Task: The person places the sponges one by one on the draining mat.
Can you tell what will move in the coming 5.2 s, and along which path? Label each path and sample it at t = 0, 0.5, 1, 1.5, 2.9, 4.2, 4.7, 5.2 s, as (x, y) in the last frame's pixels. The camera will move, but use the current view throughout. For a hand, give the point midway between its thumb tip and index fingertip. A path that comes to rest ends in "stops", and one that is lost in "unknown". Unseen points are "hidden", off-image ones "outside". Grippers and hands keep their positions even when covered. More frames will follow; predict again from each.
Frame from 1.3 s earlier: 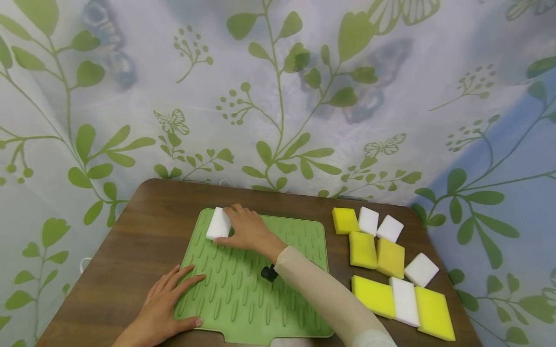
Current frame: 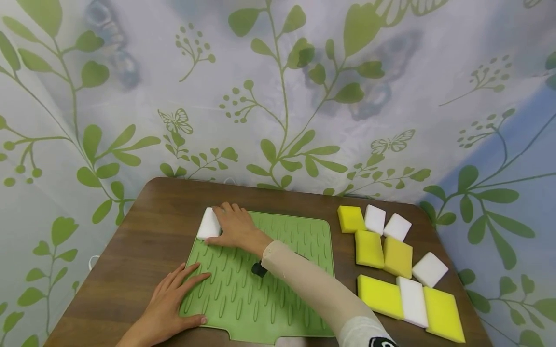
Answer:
thick yellow sponge: (351, 219) (351, 219) (351, 219) (351, 219) (351, 219) (350, 216) (342, 214) (331, 215)
right hand: (211, 225) (216, 224) (249, 220) (280, 215) (353, 215) (353, 214) (344, 213) (333, 213)

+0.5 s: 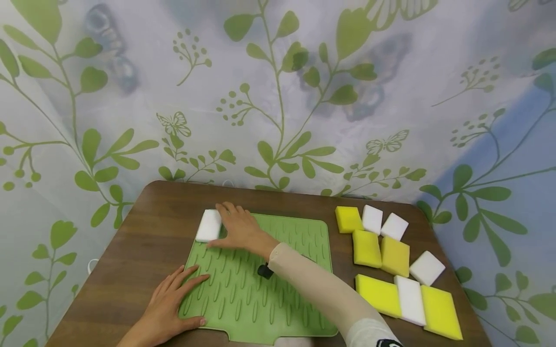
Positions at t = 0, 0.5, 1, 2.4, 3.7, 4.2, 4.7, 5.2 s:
thick yellow sponge: (348, 219) (348, 219) (348, 219) (348, 219) (347, 216) (339, 214) (329, 214) (314, 215)
right hand: (215, 225) (247, 221) (278, 216) (350, 215) (351, 214) (342, 213) (330, 213) (315, 214)

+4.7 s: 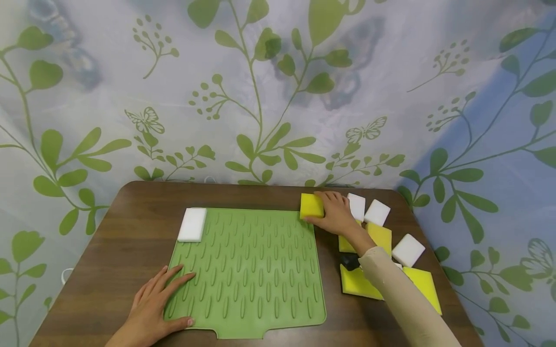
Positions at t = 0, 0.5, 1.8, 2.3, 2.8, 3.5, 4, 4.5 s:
thick yellow sponge: (312, 206) (298, 208) (247, 218) (231, 221) (218, 223) stops
right hand: (314, 205) (298, 206) (249, 216) (233, 219) (221, 221) (219, 223) (220, 224) (228, 224)

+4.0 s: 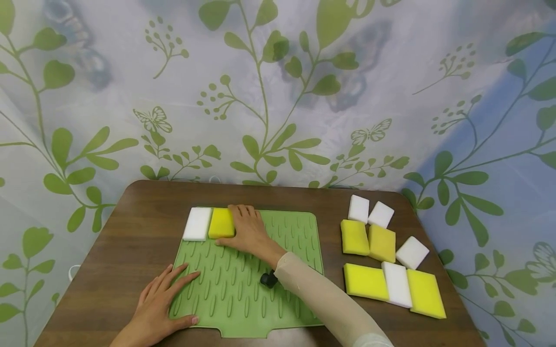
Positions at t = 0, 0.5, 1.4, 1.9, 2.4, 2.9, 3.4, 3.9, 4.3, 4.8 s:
right hand: (225, 223) (233, 223) (276, 225) (316, 216) (343, 207) (357, 204) (362, 205) (361, 207) (364, 209) (362, 204)

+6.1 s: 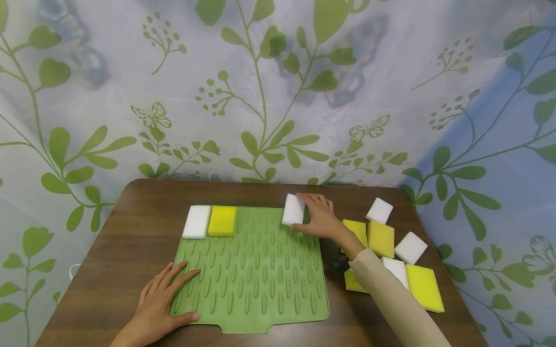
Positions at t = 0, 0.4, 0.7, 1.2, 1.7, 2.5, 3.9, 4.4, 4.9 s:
white sponge: (294, 211) (275, 214) (264, 217) (250, 222) stops
right hand: (299, 211) (279, 214) (268, 217) (253, 222) (251, 224) (266, 225) (353, 236) (362, 237) (361, 238)

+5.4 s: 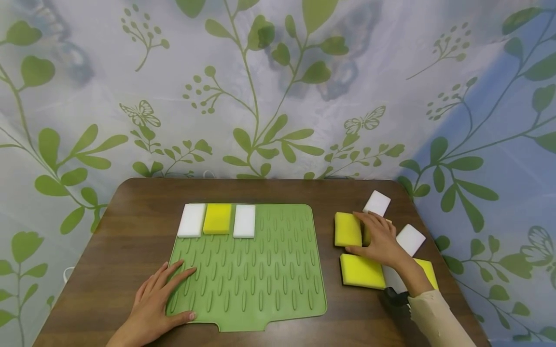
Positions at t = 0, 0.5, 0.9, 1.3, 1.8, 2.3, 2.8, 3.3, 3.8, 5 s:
yellow scouring sponge: (347, 229) (330, 226) (316, 224) (294, 221) (276, 218) stops
right hand: (355, 231) (337, 227) (322, 224) (301, 221) (282, 218) (279, 220) (279, 220) (282, 221) (300, 219) (374, 200)

